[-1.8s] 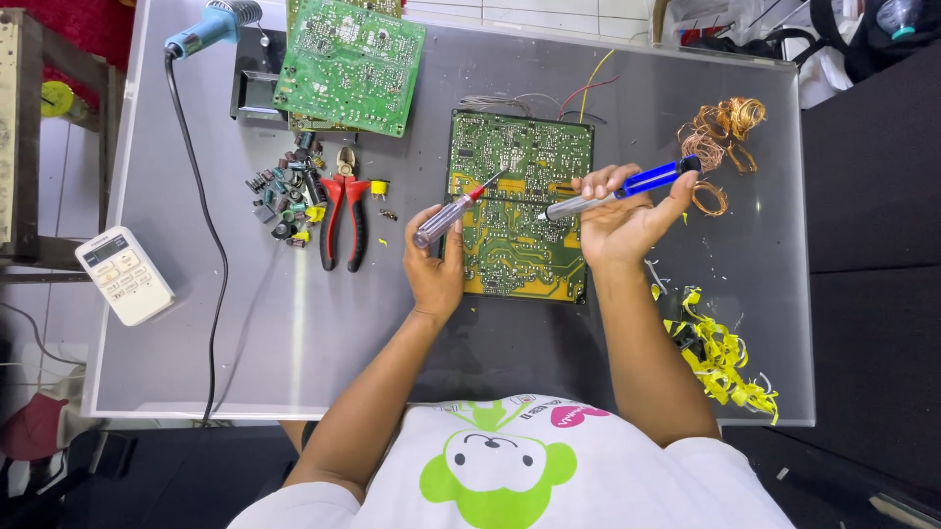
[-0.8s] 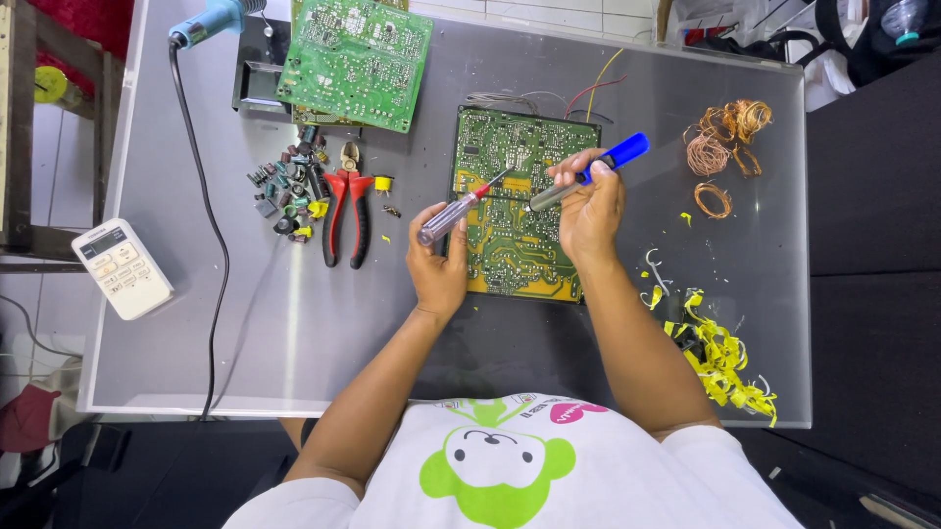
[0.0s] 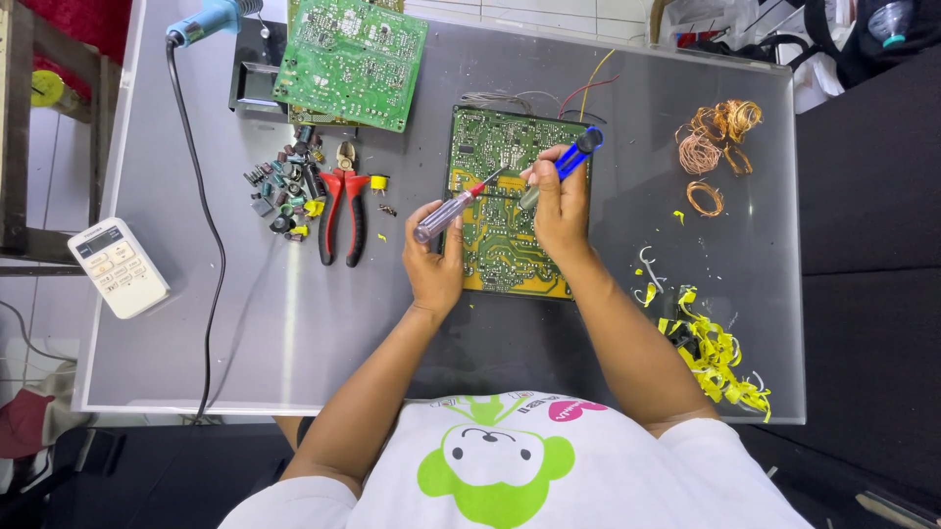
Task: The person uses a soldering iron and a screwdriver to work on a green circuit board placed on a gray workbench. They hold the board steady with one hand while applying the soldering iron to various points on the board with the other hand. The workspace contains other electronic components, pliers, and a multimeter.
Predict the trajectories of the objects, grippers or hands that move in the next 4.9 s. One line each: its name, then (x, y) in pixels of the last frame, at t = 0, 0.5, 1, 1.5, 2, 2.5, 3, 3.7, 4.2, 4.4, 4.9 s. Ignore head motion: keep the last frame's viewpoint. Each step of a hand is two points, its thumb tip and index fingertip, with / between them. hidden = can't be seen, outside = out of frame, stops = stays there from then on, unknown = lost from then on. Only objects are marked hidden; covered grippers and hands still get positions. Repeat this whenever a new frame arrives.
blue and silver desoldering pump: (559, 168) (604, 186) (624, 174) (570, 157) (550, 149) (527, 142) (658, 174) (579, 154) (561, 147) stops
right hand: (546, 162)/(540, 158) (679, 184)/(602, 179) (656, 160)/(619, 169) (585, 141)/(564, 148) (559, 133)/(538, 140) (510, 138)/(505, 129) (753, 169)/(662, 171) (595, 137)/(574, 138) (571, 131)/(548, 133) (548, 132)/(537, 128) (552, 136)/(550, 124)

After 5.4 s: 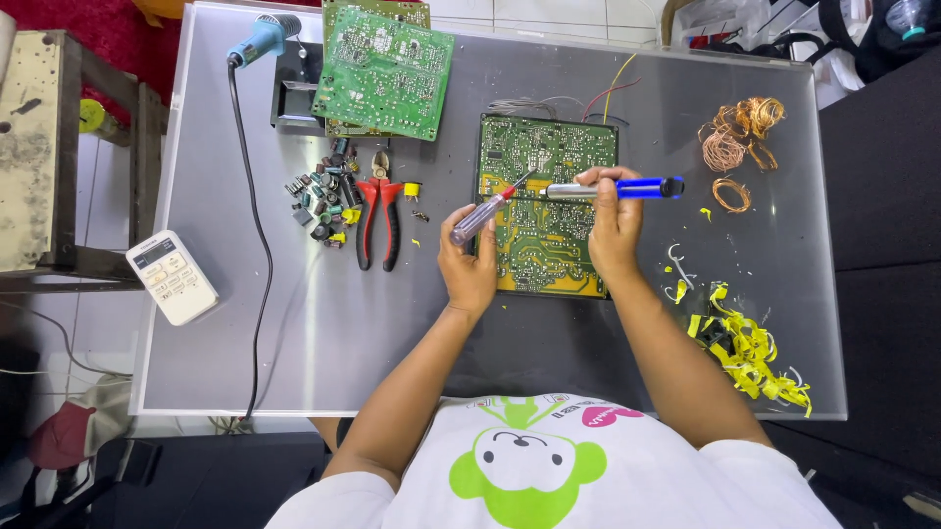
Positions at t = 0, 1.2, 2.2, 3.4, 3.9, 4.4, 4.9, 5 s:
blue and silver desoldering pump: (612, 190) (672, 223) (653, 189) (618, 186) (651, 193) (639, 183) (676, 193) (679, 195)
right hand: (607, 180)/(602, 174) (719, 208)/(681, 199) (671, 175)/(652, 175) (609, 174)/(603, 173) (646, 179)/(647, 172) (632, 170)/(631, 160) (748, 178)/(668, 190) (748, 176)/(673, 192)

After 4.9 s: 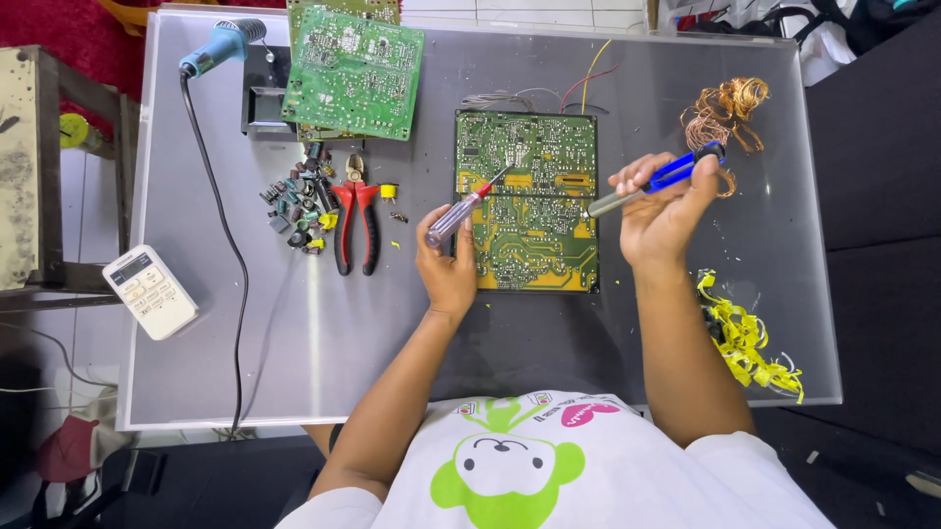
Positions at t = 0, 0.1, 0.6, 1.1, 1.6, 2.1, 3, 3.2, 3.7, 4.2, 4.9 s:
blue and silver desoldering pump: (651, 182) (655, 184) (620, 170) (602, 164) (603, 167) (681, 200) (630, 209) (618, 206) (600, 211) (594, 211) (615, 204)
right hand: (723, 164)/(644, 180) (723, 162)/(649, 181) (628, 155)/(612, 156) (607, 150)/(590, 152) (593, 156)/(595, 140) (770, 193)/(692, 188) (645, 194)/(624, 190) (631, 192)/(609, 191) (609, 199)/(585, 194) (591, 207)/(572, 196) (604, 198)/(601, 187)

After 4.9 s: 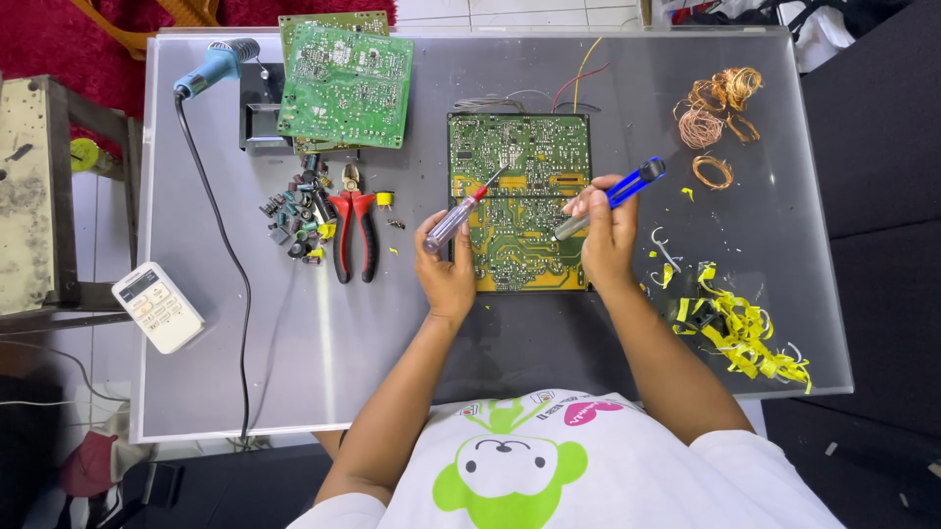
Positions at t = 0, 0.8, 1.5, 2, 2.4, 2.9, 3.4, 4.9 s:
blue and silver desoldering pump: (607, 200) (651, 199) (603, 205) (585, 208) (616, 201) (662, 200) (649, 206) (603, 196)
right hand: (596, 195)/(592, 184) (683, 177)/(654, 178) (612, 189)/(594, 187) (571, 209)/(567, 195) (620, 188)/(620, 171) (766, 187)/(664, 196) (684, 179)/(654, 169) (601, 184)/(601, 166)

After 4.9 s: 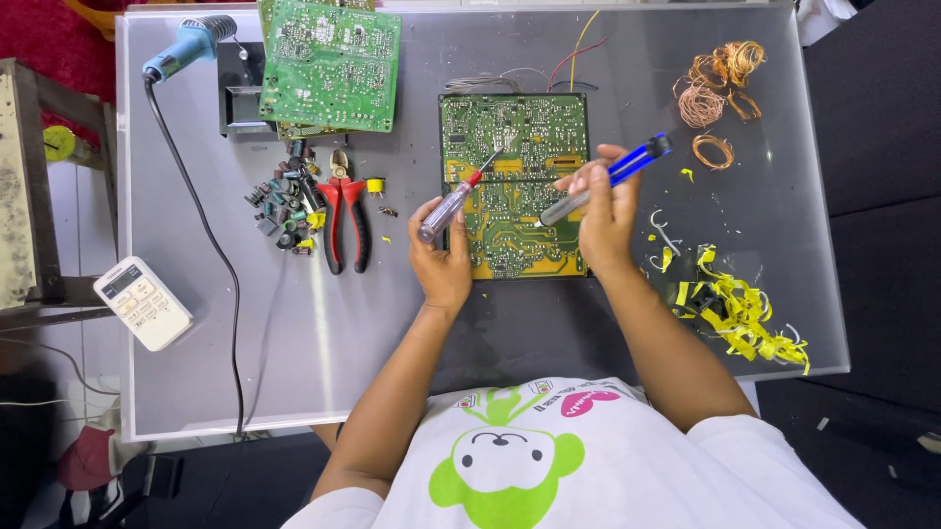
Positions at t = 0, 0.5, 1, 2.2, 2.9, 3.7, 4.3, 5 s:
blue and silver desoldering pump: (601, 181) (675, 174) (684, 178) (640, 172) (660, 175) (674, 173) (609, 153) (598, 148)
right hand: (599, 168)/(599, 149) (756, 171)/(675, 146) (773, 161)/(684, 174) (640, 163)/(631, 153) (672, 158)/(665, 146) (700, 147)/(682, 146) (624, 128)/(603, 134) (608, 123)/(589, 129)

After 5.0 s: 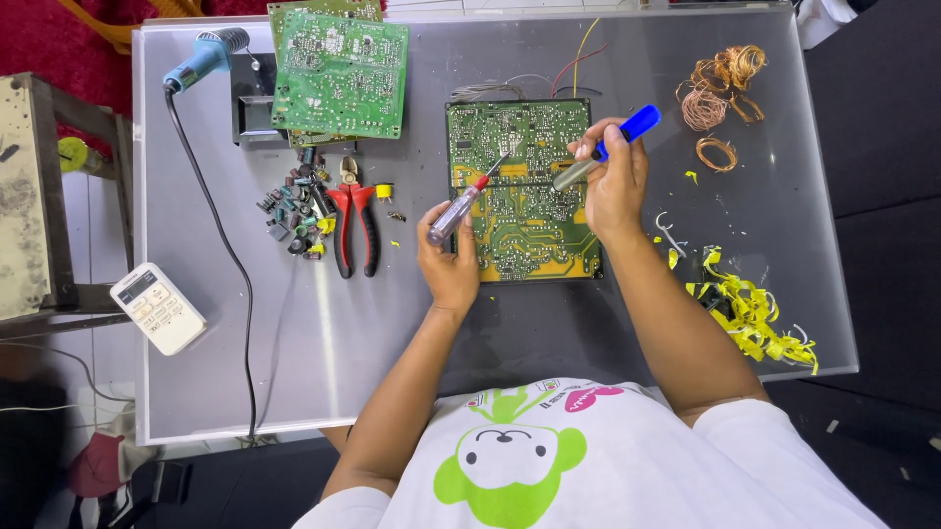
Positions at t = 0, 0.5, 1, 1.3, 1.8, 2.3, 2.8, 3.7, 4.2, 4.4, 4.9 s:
blue and silver desoldering pump: (603, 150) (605, 146) (609, 153) (634, 161) (706, 162) (667, 155) (611, 151) (592, 155) (611, 150) (647, 162) (670, 172)
right hand: (613, 125)/(594, 132) (604, 130)/(596, 122) (598, 141)/(601, 131) (642, 141)/(639, 132) (816, 145)/(714, 168) (690, 135)/(679, 130) (619, 131)/(606, 134) (577, 143)/(572, 138) (604, 134)/(611, 120) (700, 138)/(657, 138) (718, 145)/(679, 145)

